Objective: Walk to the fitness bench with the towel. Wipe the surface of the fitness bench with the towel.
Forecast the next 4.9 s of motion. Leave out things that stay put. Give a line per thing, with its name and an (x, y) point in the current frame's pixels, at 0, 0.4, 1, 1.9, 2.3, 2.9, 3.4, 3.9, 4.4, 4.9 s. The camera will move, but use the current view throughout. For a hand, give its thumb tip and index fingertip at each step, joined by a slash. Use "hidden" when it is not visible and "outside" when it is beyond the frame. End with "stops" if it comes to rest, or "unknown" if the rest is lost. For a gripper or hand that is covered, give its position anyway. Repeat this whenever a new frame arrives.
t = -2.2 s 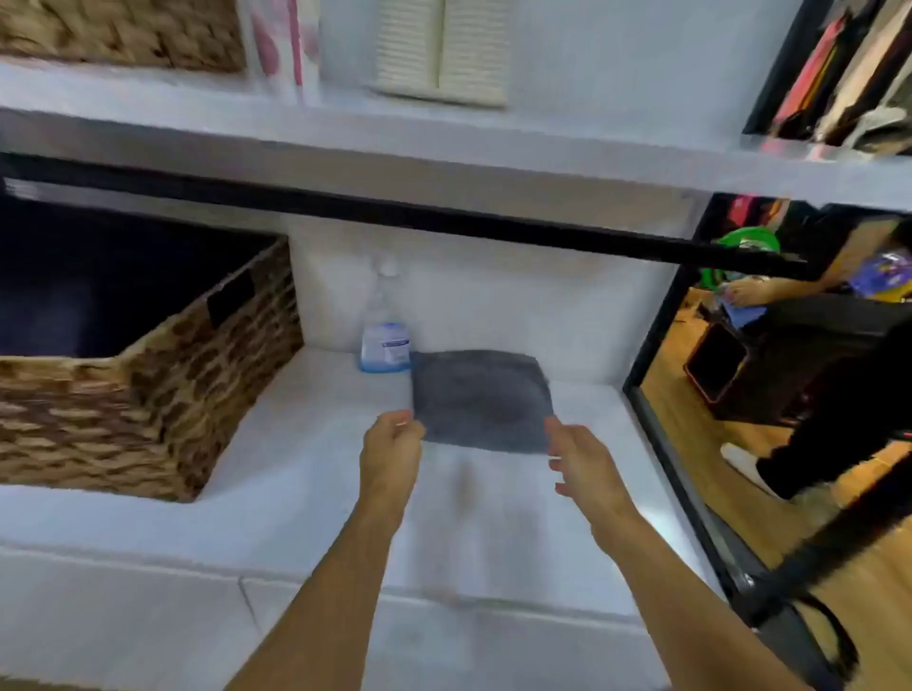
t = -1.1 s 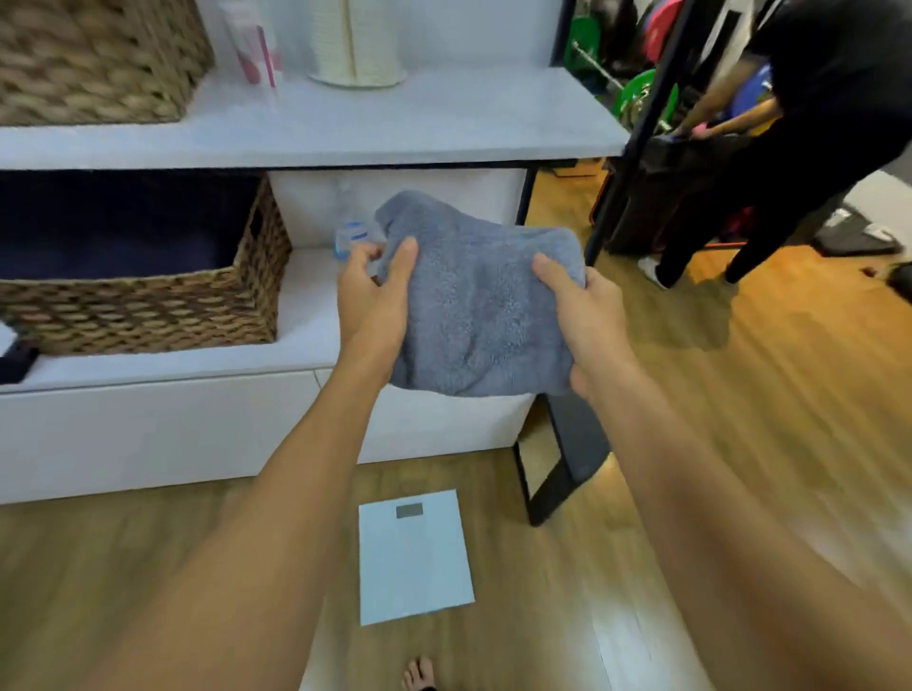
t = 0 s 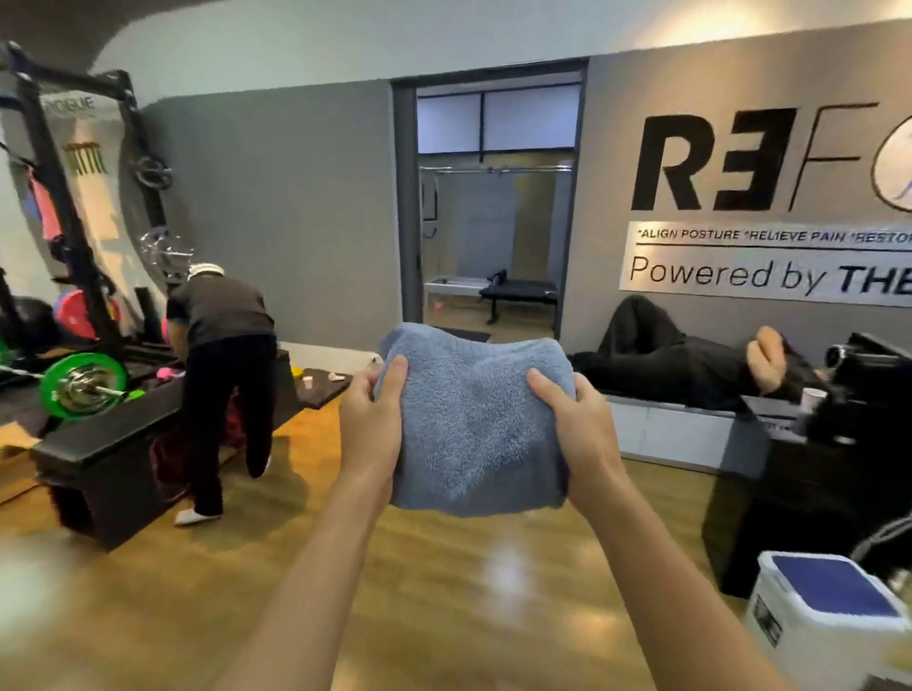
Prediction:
folded gray-blue towel: (479, 423) (501, 341) (480, 280) (481, 262) (483, 253) (485, 246) (501, 246) (510, 248) (509, 251) (499, 267)
left hand: (402, 356)/(406, 380) (460, 304)/(460, 318) (458, 259)/(459, 267) (468, 251)/(467, 256) (472, 244)/(472, 248) (476, 238)/(475, 242) (492, 239)/(491, 242) (502, 242)/(501, 245) (502, 249)/(497, 250) (487, 277)/(485, 278)
right hand: (528, 373)/(529, 377) (527, 313)/(531, 315) (496, 263)/(498, 265) (489, 251)/(491, 253) (491, 244)/(492, 246) (491, 239)/(492, 241) (506, 241)/(506, 242) (513, 243)/(513, 245) (511, 246)/(512, 246) (499, 266)/(499, 264)

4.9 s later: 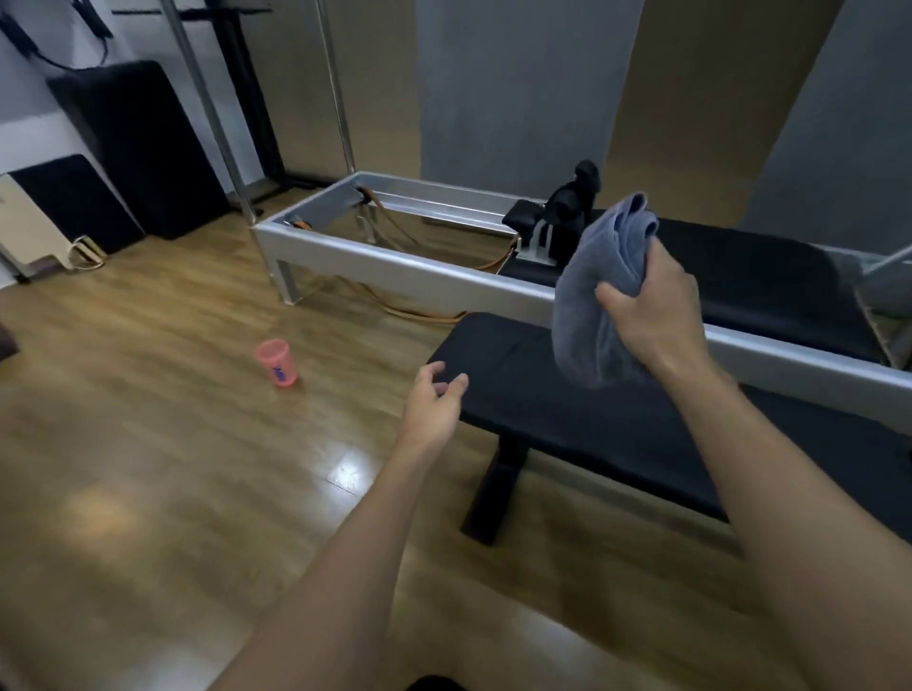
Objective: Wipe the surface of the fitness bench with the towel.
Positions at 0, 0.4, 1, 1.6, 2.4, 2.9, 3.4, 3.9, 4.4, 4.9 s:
folded gray-blue towel: (601, 292) (508, 375) (513, 373) (497, 388) (498, 385) (503, 335) (476, 388) (538, 340) (559, 420) (593, 355)
left hand: (462, 375)/(444, 364) (456, 356)/(457, 357) (479, 339)/(470, 346) (455, 345)/(449, 357) (461, 321)/(459, 318) (454, 322)/(461, 330) (467, 302)/(474, 319) (487, 304)/(491, 320) (534, 331)/(535, 333) (545, 315)/(532, 333)
right hand: (601, 281)/(608, 250) (492, 371)/(506, 355) (483, 366)/(503, 349) (469, 370)/(497, 359) (484, 360)/(497, 363) (487, 302)/(497, 303) (462, 361)/(471, 366) (528, 308)/(538, 312) (543, 388)/(555, 395) (581, 320)/(590, 325)

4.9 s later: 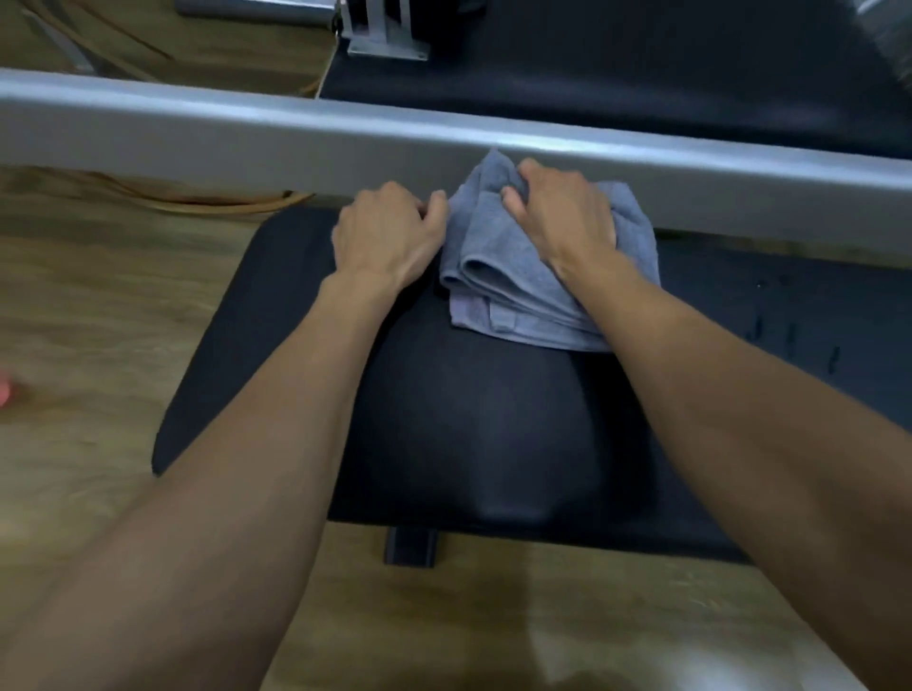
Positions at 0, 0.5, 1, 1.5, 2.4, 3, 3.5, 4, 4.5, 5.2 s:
folded gray-blue towel: (546, 256) (637, 495) (644, 273) (735, 500) (809, 414) (839, 348) outside (908, 335) outside outside
left hand: (436, 191)/(416, 237) (491, 239)/(471, 232) (564, 213)/(524, 242) (609, 249)/(568, 262) (695, 221)/(612, 260) (754, 235)/(688, 282) (795, 249)/(705, 273) (818, 253)/(741, 286) (857, 252)/(770, 260) (909, 252)/(817, 281)
right hand: (515, 183)/(531, 191) (591, 416)/(608, 414) (620, 197)/(634, 203) (690, 415)/(704, 425) (775, 335)/(789, 349) (820, 266)/(832, 277) (900, 364)/outside (905, 249)/outside outside outside

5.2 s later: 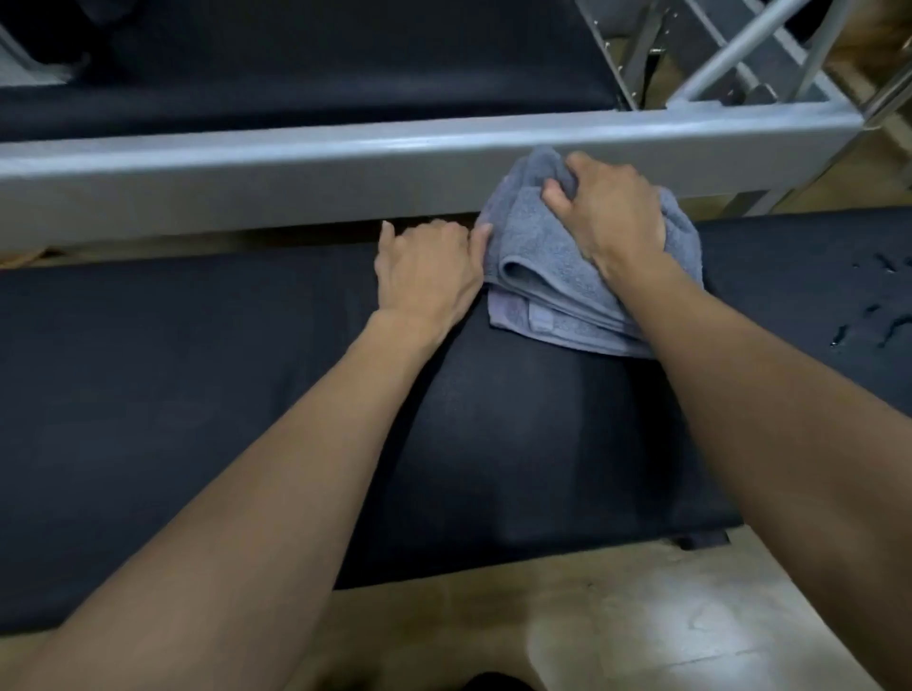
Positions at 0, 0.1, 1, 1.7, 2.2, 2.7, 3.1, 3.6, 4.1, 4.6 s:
folded gray-blue towel: (587, 256) (594, 259) (638, 324) (900, 320) (892, 328) (794, 228) (876, 378) (901, 316) outside outside
left hand: (483, 218)/(447, 257) (480, 222)/(453, 265) (469, 259)/(456, 276) (708, 242)/(700, 221) (707, 220)/(696, 209) (699, 157)/(675, 200) (768, 203)/(721, 229) (790, 163)/(705, 210) (790, 198)/(733, 223) (791, 193)/(787, 229)
right hand: (554, 174)/(577, 185) (570, 177)/(593, 186) (611, 241)/(630, 257) (819, 290)/(813, 243) (828, 290)/(851, 268) (723, 186)/(740, 185) (808, 332)/(824, 344) (837, 252)/(842, 263) (898, 298)/(911, 316) (891, 257)/(897, 275)

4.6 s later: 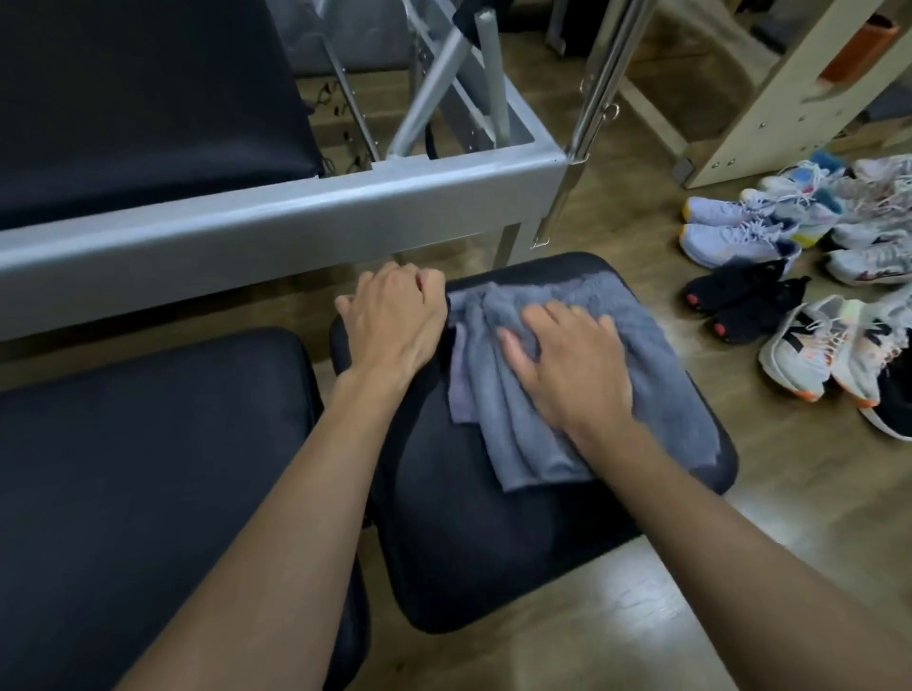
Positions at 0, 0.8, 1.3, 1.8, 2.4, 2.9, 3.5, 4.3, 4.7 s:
folded gray-blue towel: (577, 380) (672, 477) (590, 279) (606, 408) (520, 349) (549, 448) (500, 384) (473, 559) (429, 334)
left hand: (416, 273)/(425, 308) (511, 267)/(500, 289) (481, 254)/(472, 234) (465, 266)/(459, 245) (483, 269)/(445, 264) (502, 363)/(485, 385) (350, 289)/(353, 307) (364, 315)/(362, 345) (320, 283)/(315, 263)
right hand: (512, 327)/(530, 340) (627, 422)/(647, 435) (542, 222)/(561, 230) (540, 357)/(557, 362) (548, 236)/(565, 244) (647, 379)/(614, 372) (428, 362)/(450, 339) (388, 542)/(391, 471) (374, 295)/(378, 292)

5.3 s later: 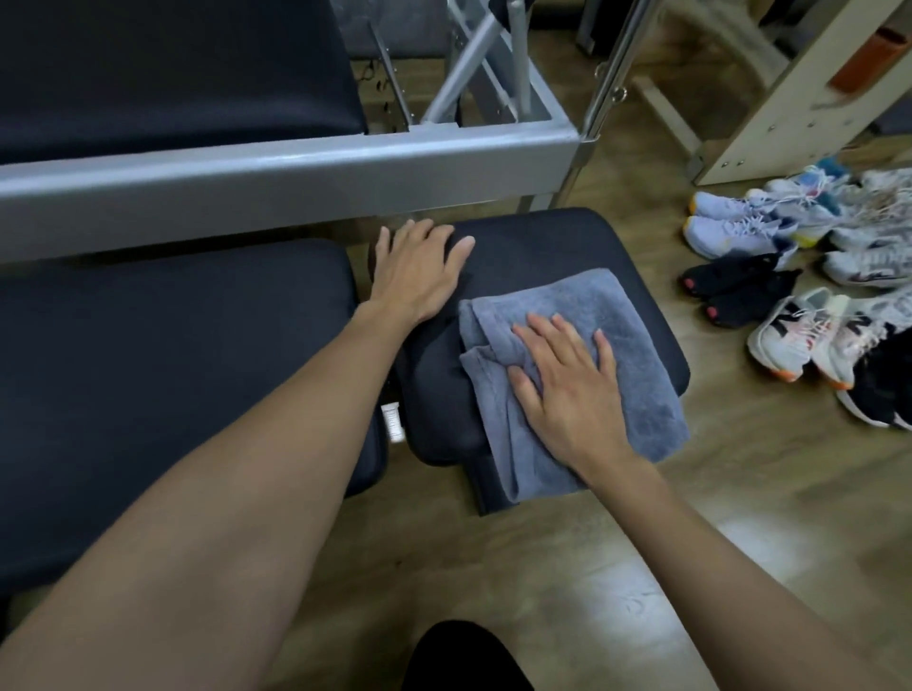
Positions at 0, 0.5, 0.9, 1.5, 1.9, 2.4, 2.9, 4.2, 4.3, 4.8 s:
folded gray-blue towel: (570, 379) (536, 231) (621, 358) (591, 231) (641, 347) (325, 372) (250, 339) (238, 280) (231, 294) (112, 450)
left hand: (463, 239)/(449, 235) (445, 209)/(444, 246) (524, 257)/(513, 244) (513, 230)/(502, 231) (518, 264)/(507, 251) (252, 277)/(247, 220) (145, 269)/(157, 262) (69, 264)/(94, 263) (59, 270)/(82, 259) outside
right hand: (516, 367)/(521, 331) (495, 206)/(502, 211) (569, 342)/(577, 310) (558, 197)/(564, 206) (601, 320)/(617, 294) (286, 333)/(295, 285) (179, 330)/(230, 284) (194, 246)/(239, 225) (195, 274)/(234, 240) (47, 455)/(115, 388)

